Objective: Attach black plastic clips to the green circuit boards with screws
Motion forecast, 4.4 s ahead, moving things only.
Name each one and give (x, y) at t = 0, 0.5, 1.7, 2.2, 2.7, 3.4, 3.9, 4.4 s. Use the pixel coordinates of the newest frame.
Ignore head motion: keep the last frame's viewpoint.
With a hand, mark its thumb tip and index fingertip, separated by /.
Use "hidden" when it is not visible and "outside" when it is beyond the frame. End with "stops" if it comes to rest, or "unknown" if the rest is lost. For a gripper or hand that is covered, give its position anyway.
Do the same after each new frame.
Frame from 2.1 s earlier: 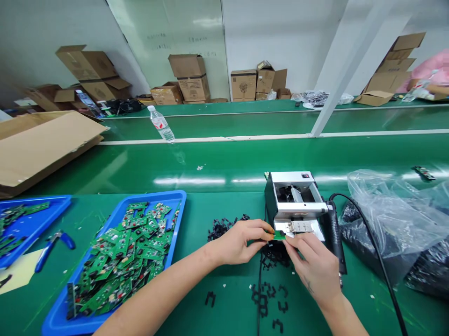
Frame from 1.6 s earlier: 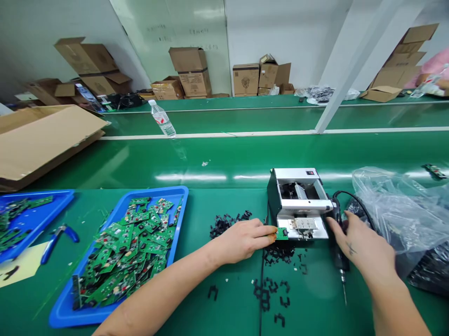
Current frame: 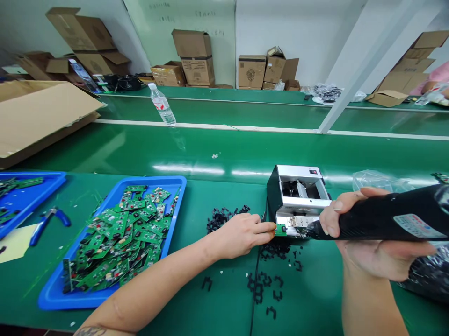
black electric screwdriver: (386, 217) hidden (361, 205) (372, 220) (366, 218) (356, 215) (355, 213) hidden
small green circuit board: (280, 230) (281, 229) (282, 231) (280, 230) (281, 230) (283, 230) (282, 231) (253, 208)
left hand: (257, 236)/(270, 236) (258, 237)/(270, 236) (262, 239)/(272, 236) (260, 238)/(271, 236) (261, 239)/(271, 236) (264, 241)/(273, 237) (261, 240)/(273, 238) (265, 214)/(257, 213)

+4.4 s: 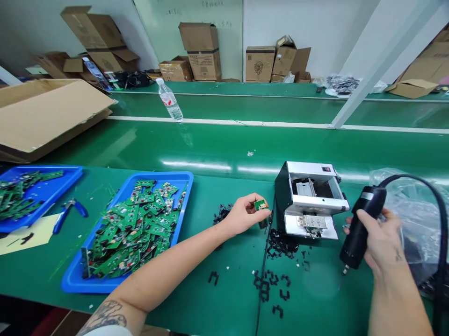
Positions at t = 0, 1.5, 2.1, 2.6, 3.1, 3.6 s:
small green circuit board: (260, 205) (279, 241) (271, 231) (279, 243) (278, 244) (278, 240)
black plastic clip: hidden (294, 251) (286, 240) (288, 247) (285, 246) (284, 242)
left hand: (273, 211)/(264, 211) (288, 263)/(284, 251) (292, 248)/(283, 253) (276, 246)/(275, 242) (273, 244)/(272, 241) (279, 241)/(277, 243)

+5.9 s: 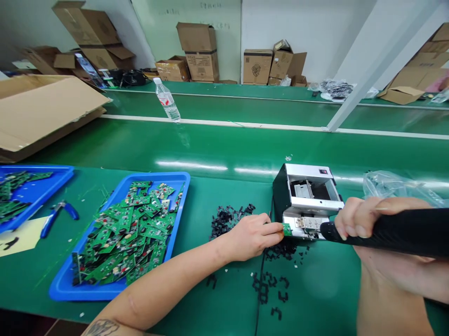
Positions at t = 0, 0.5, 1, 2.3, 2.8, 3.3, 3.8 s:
black electric screwdriver: (393, 231) (383, 224) (368, 212) hidden (387, 229) (390, 231) (394, 233)

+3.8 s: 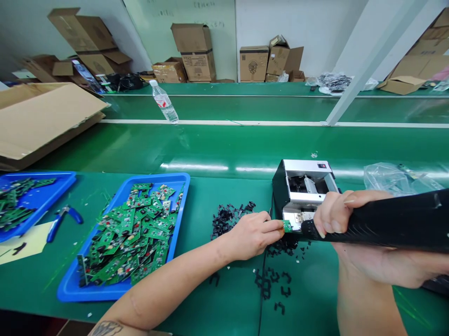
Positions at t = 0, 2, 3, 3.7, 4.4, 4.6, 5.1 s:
black electric screwdriver: (384, 221) (344, 227) stops
small green circuit board: (287, 226) (258, 154) stops
small green circuit board: hidden hidden (192, 187) (248, 197) (262, 233) stops
black plastic clip: hidden hidden hidden (233, 238) (291, 244) (286, 245) (275, 240)
left hand: (272, 233)/(280, 233) (157, 199)/(150, 193) (193, 184)/(195, 188) (250, 199)/(256, 198) (272, 237)/(264, 238) (268, 238)/(264, 237) (278, 243)/(268, 235)
right hand: outside/(350, 206) (280, 233)/(273, 220) (227, 236)/(229, 224) (236, 244)/(238, 244) (296, 243)/(290, 245) (291, 245)/(280, 234) (278, 246)/(274, 241)

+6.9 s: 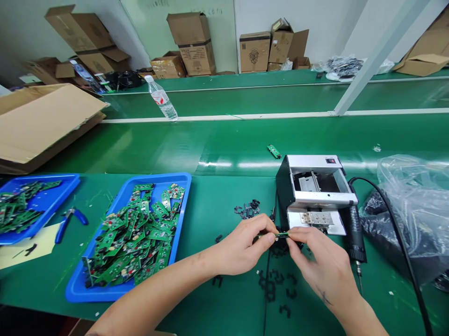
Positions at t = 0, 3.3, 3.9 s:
small green circuit board: (275, 235) (294, 225) (294, 225)
left hand: (274, 235)/(274, 243) (279, 234)/(288, 232) (282, 235)/(288, 232)

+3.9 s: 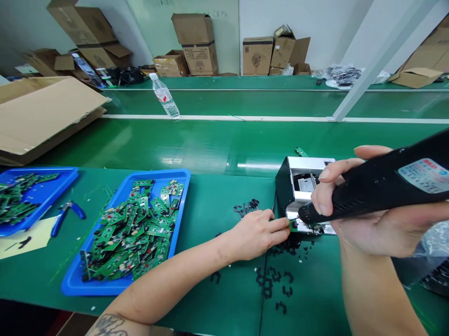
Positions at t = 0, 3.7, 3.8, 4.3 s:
black electric screwdriver: (382, 184) (345, 235) (343, 238) (346, 234)
small green circuit board: (293, 225) (264, 204) (265, 205) (270, 209)
left hand: (281, 234)/(286, 231) (274, 205)/(267, 216) (274, 205)/(267, 216) (277, 213)/(270, 214)
right hand: outside/(361, 153) (335, 210)/(342, 208) (338, 213)/(346, 209) (302, 281)/(288, 279)

